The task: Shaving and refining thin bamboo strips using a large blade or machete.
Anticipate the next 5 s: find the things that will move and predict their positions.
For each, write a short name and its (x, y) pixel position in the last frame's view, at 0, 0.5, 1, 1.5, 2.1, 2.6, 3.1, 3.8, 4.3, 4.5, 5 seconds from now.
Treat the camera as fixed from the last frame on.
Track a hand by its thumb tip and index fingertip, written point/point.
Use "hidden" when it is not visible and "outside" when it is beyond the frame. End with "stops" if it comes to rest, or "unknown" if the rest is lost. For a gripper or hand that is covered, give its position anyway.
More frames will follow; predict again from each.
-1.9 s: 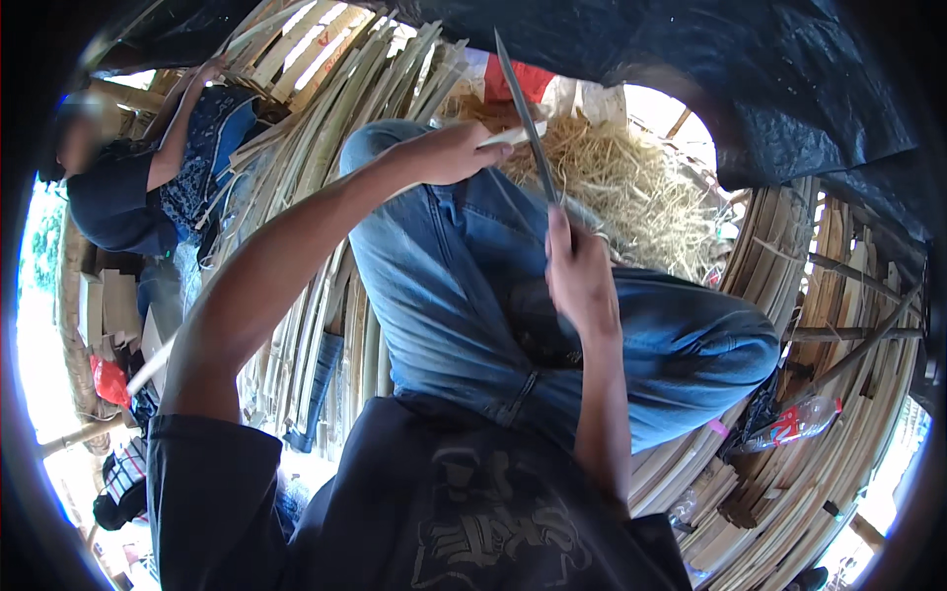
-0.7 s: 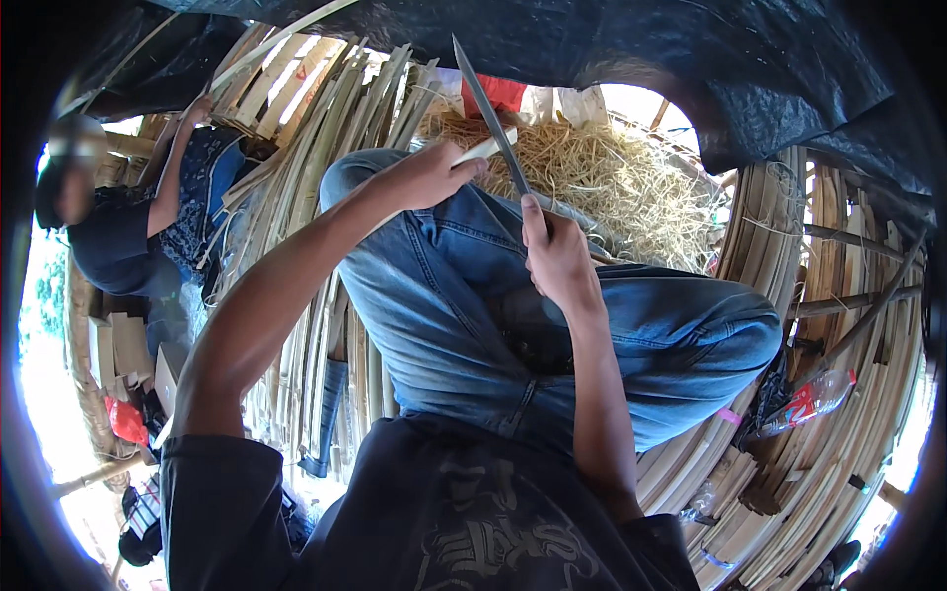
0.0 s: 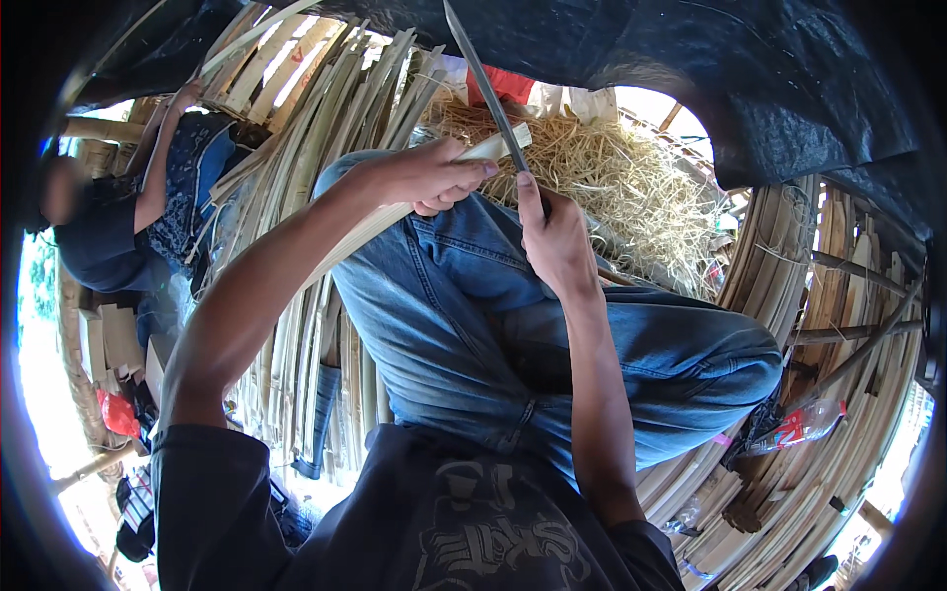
machete with black handle: (502, 121) (507, 121) (676, 229) (797, 362) (755, 350) (756, 354) (756, 346) (756, 343) (760, 376) (760, 371) (766, 354)
long pale bamboo strip: (360, 236) (359, 235) (365, 230) (699, 195) (683, 193) (659, 215) (657, 209) (648, 198) (665, 197) (677, 192) (671, 183)
left hand: (499, 170)/(453, 186) (501, 171)/(460, 190) (504, 184)/(477, 191) (784, 322)/(777, 301) (752, 322)/(744, 306) (735, 319)/(728, 311) (726, 314)/(720, 291) (663, 218)/(659, 203) (689, 226)/(676, 216) (690, 215)/(680, 207) (688, 206)/(675, 186)
right hand: (523, 178)/(523, 211) (529, 179)/(528, 208) (558, 261)/(565, 244) (758, 420)/(733, 413) (717, 380)/(725, 376) (730, 381)/(719, 384) (725, 376)/(713, 383) (719, 371)/(712, 381) (727, 402)/(721, 400) (733, 398)/(728, 396) (734, 387)/(720, 398)

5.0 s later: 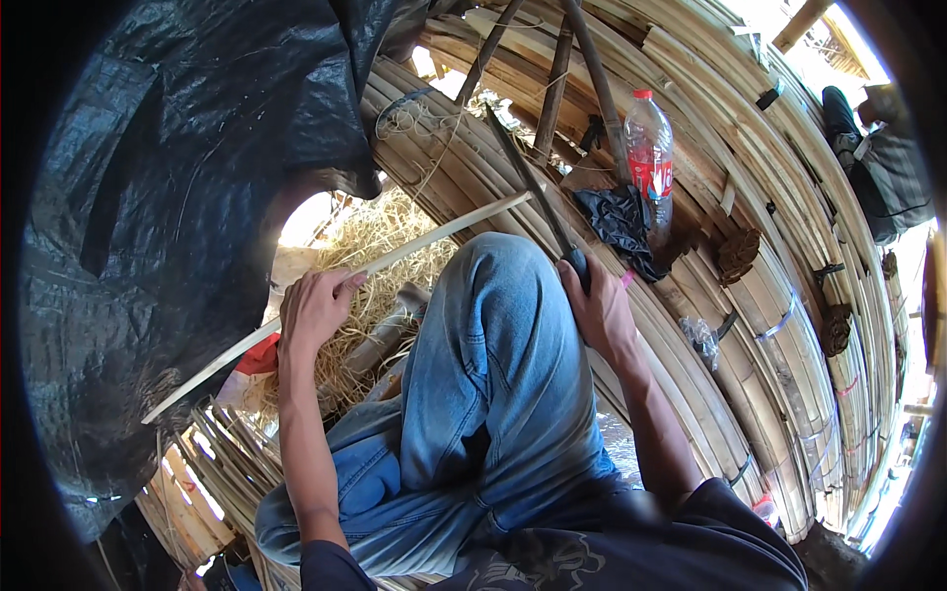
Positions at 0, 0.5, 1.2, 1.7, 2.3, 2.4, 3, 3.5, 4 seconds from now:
machete with black handle: (543, 205) (571, 186) (562, 191) (563, 212) (555, 224) (554, 225) (566, 234) stops
right hand: (563, 264)/(578, 273) (587, 271)/(600, 267) (584, 280)/(596, 284) (585, 287)/(596, 295) (579, 289)/(593, 297) (579, 291)/(595, 296) (597, 310)/(607, 313) stops

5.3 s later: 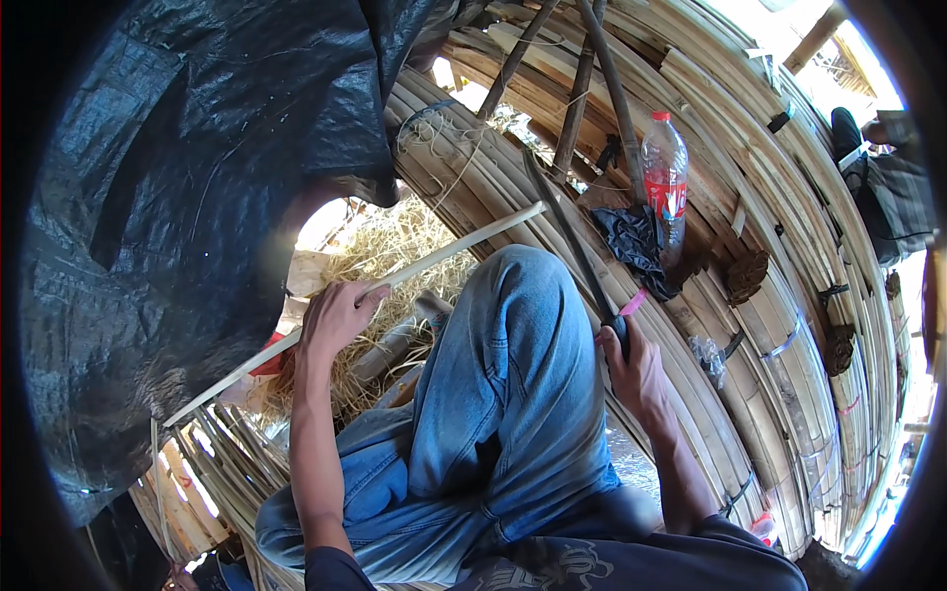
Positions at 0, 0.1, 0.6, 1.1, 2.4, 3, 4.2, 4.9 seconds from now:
machete with black handle: (580, 257) (580, 257) (579, 260) (584, 266) (577, 266) (582, 270) (618, 216) (607, 229)
long pale bamboo strip: (355, 298) (354, 300) (355, 300) (354, 300) (351, 310) (342, 307) (335, 274) (338, 290)
left hand: (383, 290)/(380, 287) (383, 291)/(378, 289) (385, 292)/(377, 290) (385, 291)/(375, 289) (383, 294)/(376, 297) (375, 285)/(363, 291) (350, 281)/(337, 287) (358, 284)/(336, 299)
right hand: (605, 330)/(615, 328) (604, 331)/(614, 329) (604, 333)/(613, 330) (606, 336)/(614, 335) (597, 334)/(614, 325) (614, 340)/(625, 330) (632, 331)/(640, 325) (635, 325)/(643, 324)

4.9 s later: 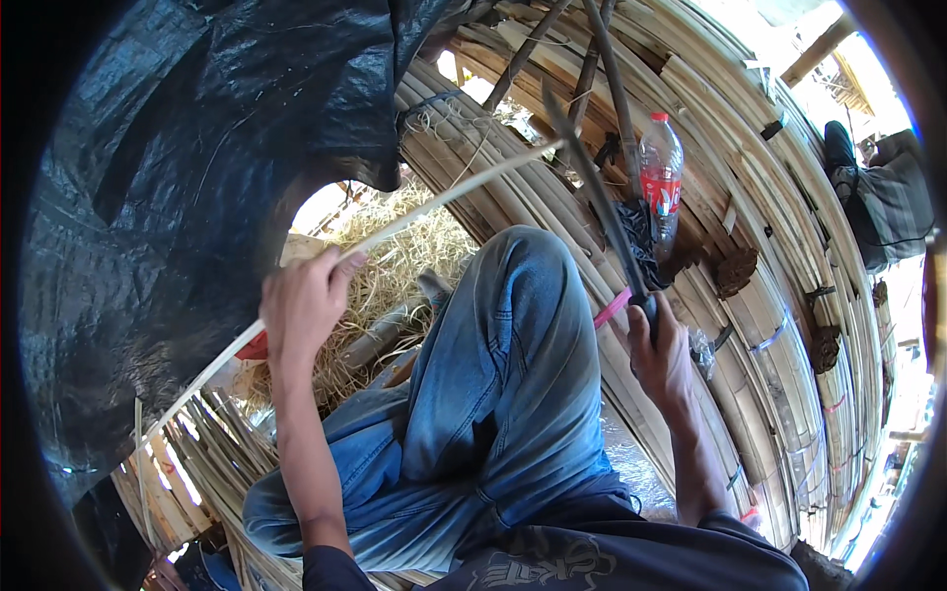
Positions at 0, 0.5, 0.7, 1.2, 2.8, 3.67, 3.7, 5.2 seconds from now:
machete with black handle: (607, 216) (582, 250) (599, 235) (580, 254) (595, 226) (579, 124) (572, 118) (496, 51)
long pale bamboo strip: (340, 262) (342, 279) (337, 270) (348, 288) (372, 305) (281, 254) (276, 252) (308, 299)
left hand: (362, 255)/(337, 272) (380, 272)/(363, 282) (366, 264)/(342, 269) (388, 281)/(374, 288) (410, 278)/(383, 305) (259, 298)/(252, 302) (252, 302)/(246, 305) (405, 531)/(453, 456)
right hand: (632, 308)/(639, 309) (605, 312)/(616, 314) (619, 315)/(630, 314) (604, 321)/(612, 316) (637, 282)/(655, 249) (607, 261)/(609, 278) (600, 259)/(601, 273) (425, 117)/(441, 119)

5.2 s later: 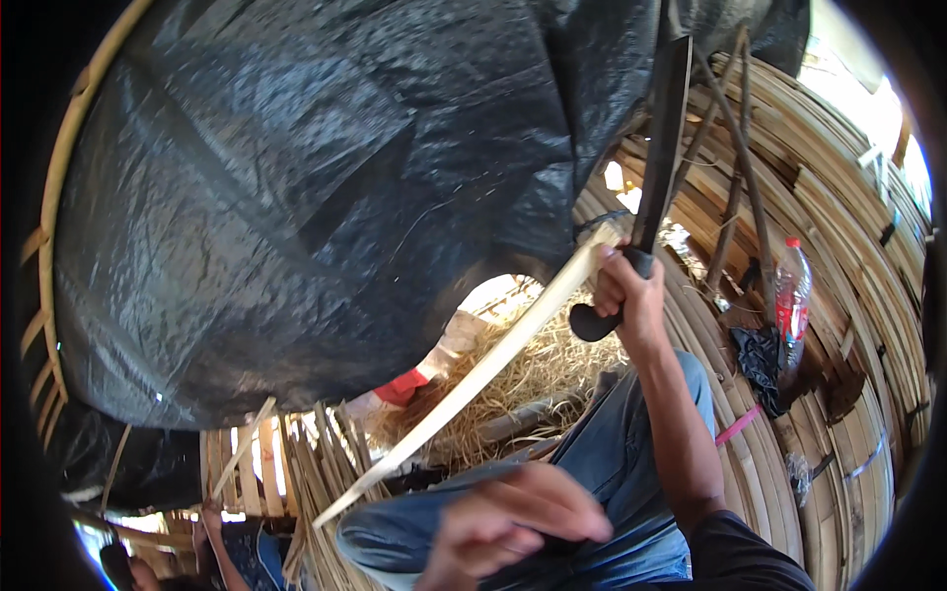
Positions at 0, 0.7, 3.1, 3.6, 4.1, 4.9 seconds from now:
long pale bamboo strip: (481, 375) (467, 392) (464, 393) (464, 392) (470, 388) (433, 403)

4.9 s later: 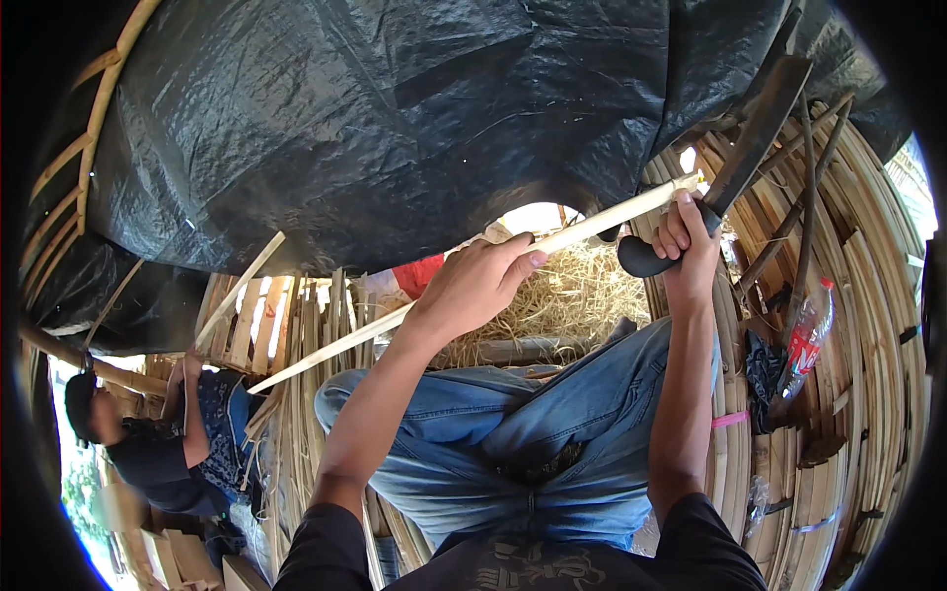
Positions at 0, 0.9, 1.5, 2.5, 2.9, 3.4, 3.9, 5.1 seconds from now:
machete with black handle: (734, 173) (734, 359) (726, 377) (727, 368) (722, 369) (721, 373) (719, 376) (748, 369)
long pale bamboo strip: (476, 276) (567, 305) (566, 301) (559, 300) (559, 302) (556, 301) (554, 313) (558, 282)
left hand: (539, 258)/(532, 258) (644, 310)/(624, 318) (645, 305)/(615, 313) (637, 307)/(617, 309) (636, 310)/(615, 313) (631, 310)/(615, 311) (543, 320)/(537, 310) (530, 283)/(517, 275)
right hand: (681, 191)/(678, 196) (731, 397)/(719, 417) (725, 423)/(708, 438) (723, 416)/(703, 431) (720, 415)/(700, 434) (719, 422)/(697, 441) (714, 421)/(703, 440) (725, 434)/(710, 457)

